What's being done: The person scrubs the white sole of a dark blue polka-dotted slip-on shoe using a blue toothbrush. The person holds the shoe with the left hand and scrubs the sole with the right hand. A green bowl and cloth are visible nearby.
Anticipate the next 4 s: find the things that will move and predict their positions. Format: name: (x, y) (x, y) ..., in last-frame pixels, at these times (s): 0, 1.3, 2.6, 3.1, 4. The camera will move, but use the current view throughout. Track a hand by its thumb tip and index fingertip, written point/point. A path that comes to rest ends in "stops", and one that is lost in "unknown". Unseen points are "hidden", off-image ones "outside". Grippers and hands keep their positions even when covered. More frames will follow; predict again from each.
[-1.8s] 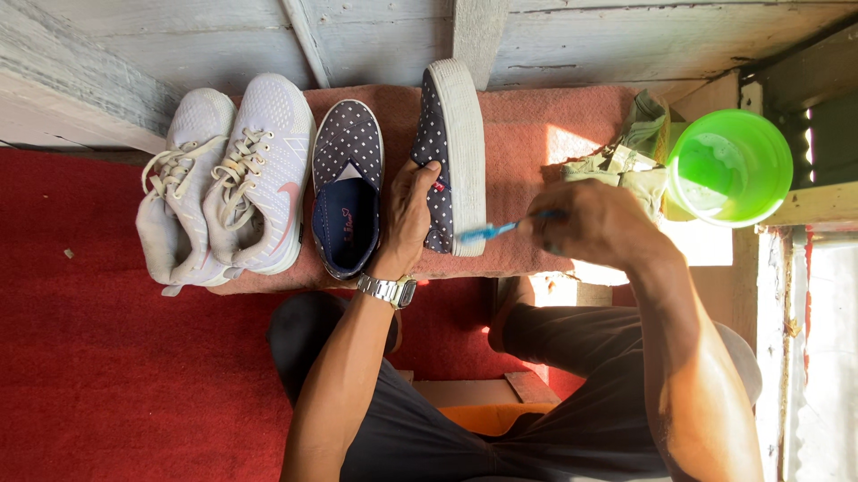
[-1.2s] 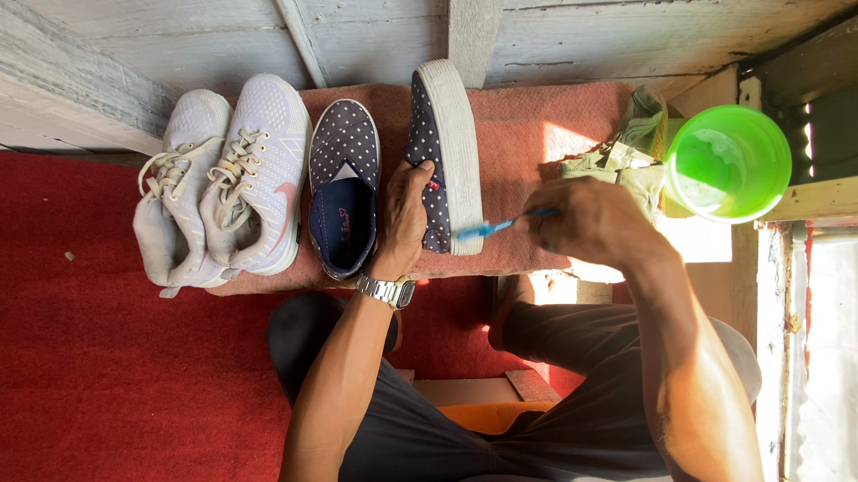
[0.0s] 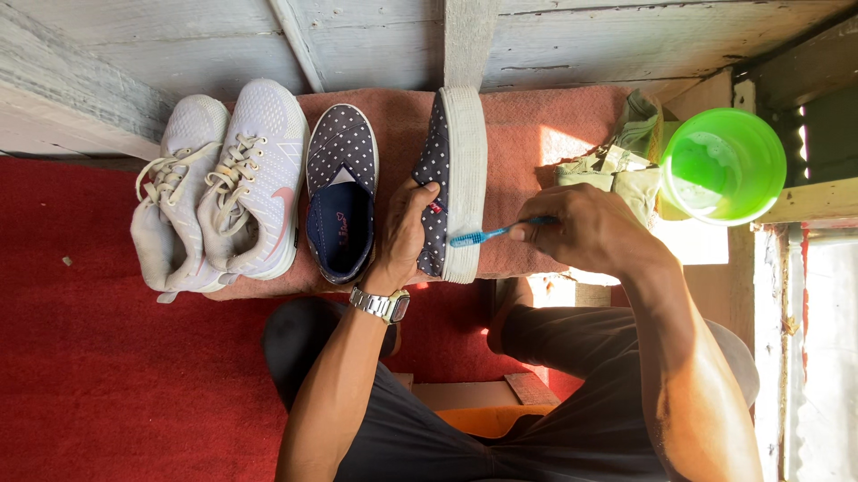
navy polka-dot slip-on shoe: (452, 185) (456, 200) (463, 221) stops
blue toothbrush: (503, 232) (521, 186) (549, 149) (543, 168) (545, 149)
left hand: (437, 181)/(439, 193) (436, 208)/(436, 217) (438, 227)/(431, 237) stops
right hand: (527, 230)/(515, 221) (537, 188)/(537, 188) (562, 159)/(562, 171) (558, 170)/(559, 181) (561, 159)/(560, 167)

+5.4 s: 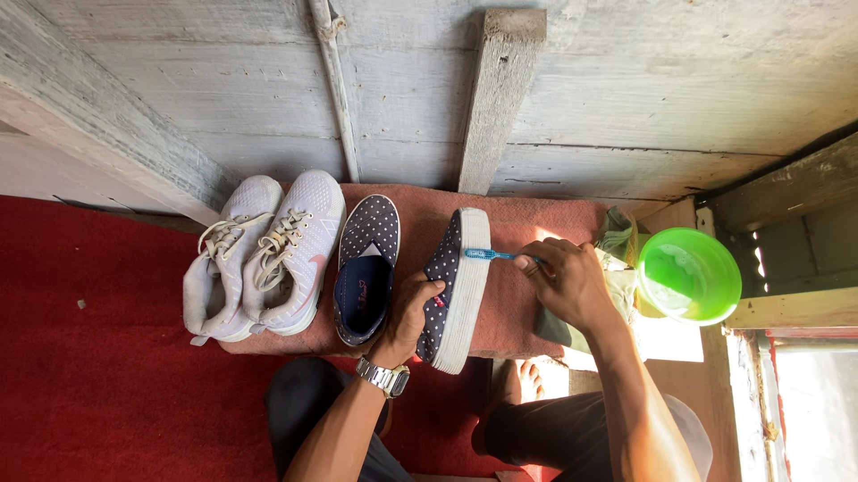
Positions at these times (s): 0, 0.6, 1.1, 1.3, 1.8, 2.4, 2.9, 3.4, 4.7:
blue toothbrush: (508, 256) (503, 266) (507, 258) (506, 261) (503, 273) (506, 274) (505, 276) (508, 271) (502, 301)
left hand: (445, 283)/(441, 297) (444, 273)/(445, 280) (451, 275)/(450, 283) (451, 274)/(449, 284) (450, 274)/(451, 281) (453, 276)/(456, 285) (454, 276)/(456, 286) (450, 277)/(453, 284) (449, 272)/(449, 279)
right hand: (519, 256)/(520, 258) (519, 264)/(523, 267) (520, 264)/(522, 265) (519, 264)/(521, 265) (517, 271)/(520, 271) (521, 272)/(522, 273) (519, 277)/(522, 277) (526, 278)/(524, 275) (529, 300)/(522, 297)

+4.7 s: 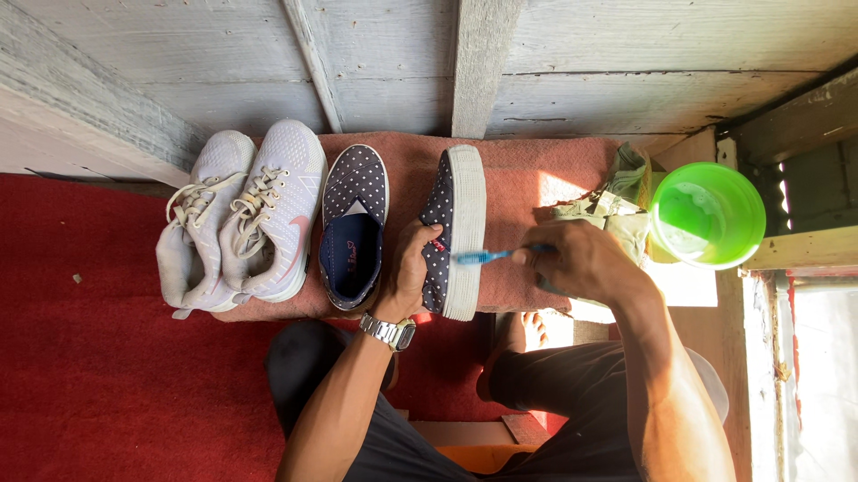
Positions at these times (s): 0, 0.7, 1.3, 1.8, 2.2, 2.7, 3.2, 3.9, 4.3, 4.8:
blue toothbrush: (500, 254) (503, 246) (507, 251) (500, 284) (503, 261) (498, 277) (504, 258) (500, 282) (505, 264) (501, 255)
right hand: (529, 252)/(522, 249) (534, 264)/(524, 255) (536, 263)/(525, 260) (525, 276)/(512, 272) (532, 275)/(518, 267) (531, 275)/(513, 264) (535, 272)/(523, 259) (534, 278)/(518, 272) (538, 266)/(518, 258) (523, 255)/(511, 249)

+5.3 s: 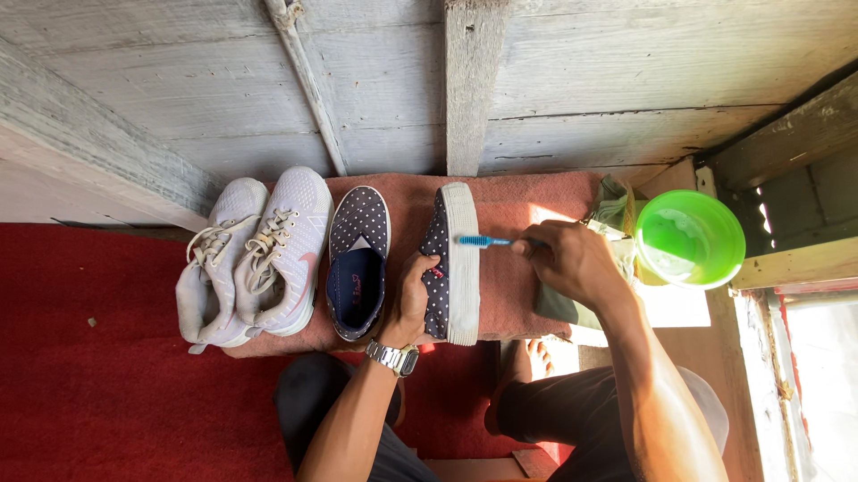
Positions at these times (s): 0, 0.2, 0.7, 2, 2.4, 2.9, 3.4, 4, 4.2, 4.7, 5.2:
navy polka-dot slip-on shoe: (452, 264) (453, 269) (451, 271) (451, 283) stops
blue toothbrush: (503, 242) (499, 258) (503, 235) (502, 226) (501, 225) (514, 196) (500, 206) (501, 208) stops
right hand: (520, 258)/(513, 252) (521, 258)/(516, 255) (519, 244)/(516, 243) (514, 230)/(516, 234) (511, 227)/(513, 230) (526, 200)/(528, 206) (514, 210)/(513, 213) (516, 213)/(515, 217) (512, 216)/(512, 219) (515, 219)/(514, 222) (517, 222)/(517, 222)

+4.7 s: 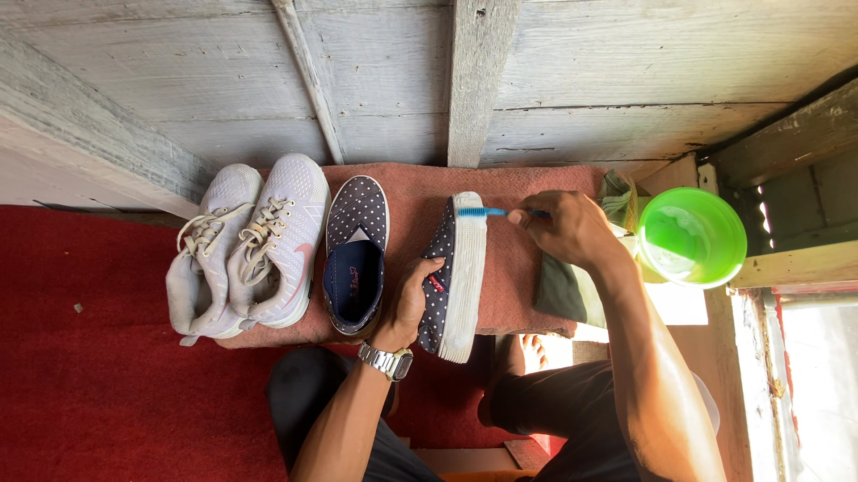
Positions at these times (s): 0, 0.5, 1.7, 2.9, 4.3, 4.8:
navy polka-dot slip-on shoe: (453, 277) (453, 277) (452, 264) stops
blue toothbrush: (503, 212) (505, 209) (497, 222) (499, 234) (501, 232) (497, 248)
left hand: (448, 262)/(448, 270) (446, 259)/(443, 276) (444, 248)/(439, 263) (446, 245)/(445, 258) (446, 244)/(446, 260) (444, 243)/(451, 250)
right hand: (518, 214)/(517, 217) (520, 217)/(519, 217) (513, 220)/(513, 221) (520, 234)/(513, 230) (526, 245)/(519, 241) (524, 253)/(514, 245)

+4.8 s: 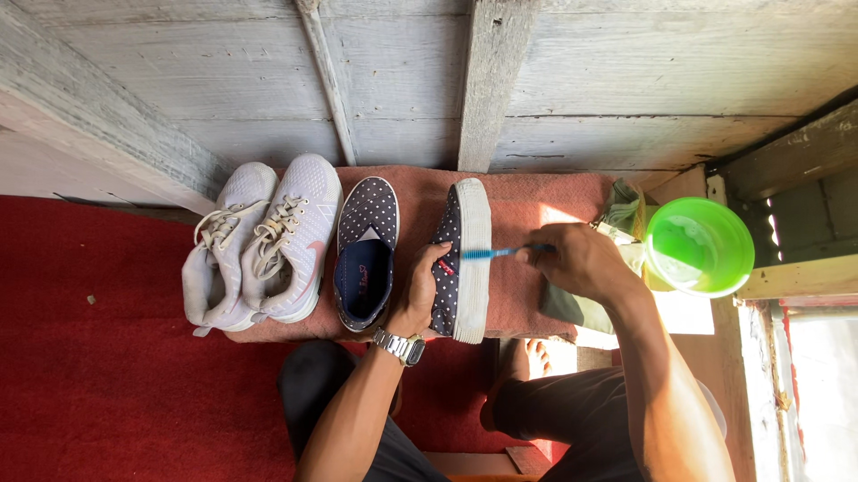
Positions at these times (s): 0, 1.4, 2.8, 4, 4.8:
blue toothbrush: (507, 252) (512, 248) (502, 268) (504, 294) (514, 270)
right hand: (533, 257)/(523, 249) (537, 256)/(532, 251) (522, 267)/(518, 261) (530, 289)/(520, 283) (537, 284)/(525, 276)

